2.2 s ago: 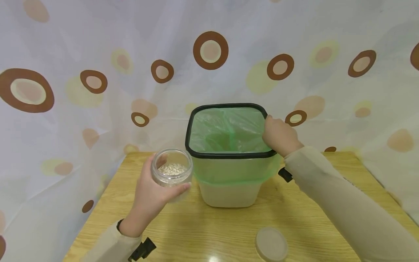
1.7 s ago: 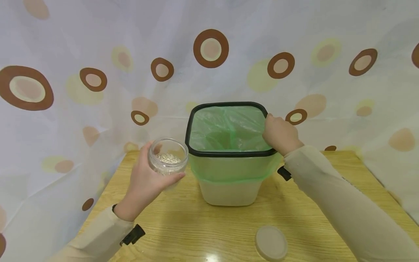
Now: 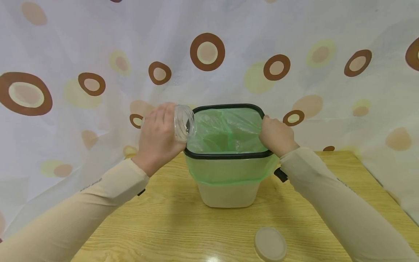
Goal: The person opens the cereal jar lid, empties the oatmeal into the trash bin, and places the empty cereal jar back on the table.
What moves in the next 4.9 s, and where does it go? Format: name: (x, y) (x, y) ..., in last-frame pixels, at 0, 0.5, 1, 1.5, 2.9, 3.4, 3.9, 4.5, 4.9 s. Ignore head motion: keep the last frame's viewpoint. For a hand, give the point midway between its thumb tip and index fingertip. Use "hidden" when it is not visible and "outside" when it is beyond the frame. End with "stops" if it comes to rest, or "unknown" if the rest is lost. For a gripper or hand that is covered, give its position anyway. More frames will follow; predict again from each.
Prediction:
clear plastic cereal jar: (172, 124) (175, 123) (178, 123) (178, 122) (180, 123) (181, 120) stops
left hand: (184, 121) (190, 120) (193, 121) (193, 122) (196, 120) (196, 116) stops

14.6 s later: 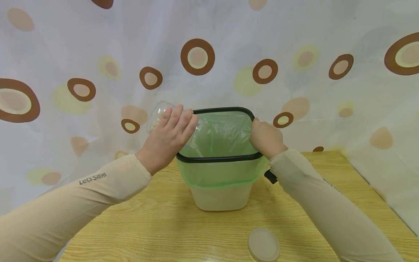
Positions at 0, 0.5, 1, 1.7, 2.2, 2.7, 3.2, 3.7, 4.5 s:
left hand: (192, 123) (192, 123) (193, 124) (194, 124) (194, 123) (196, 124) (197, 124) (199, 119) (202, 123)

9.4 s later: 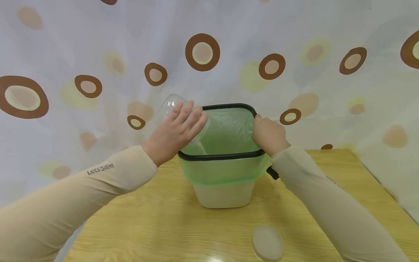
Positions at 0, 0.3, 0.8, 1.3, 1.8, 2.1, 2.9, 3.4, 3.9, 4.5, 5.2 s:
left hand: (199, 121) (199, 122) (204, 122) (201, 123) (204, 122) (207, 122) (201, 124) (205, 123) (207, 124) (204, 124) (209, 126)

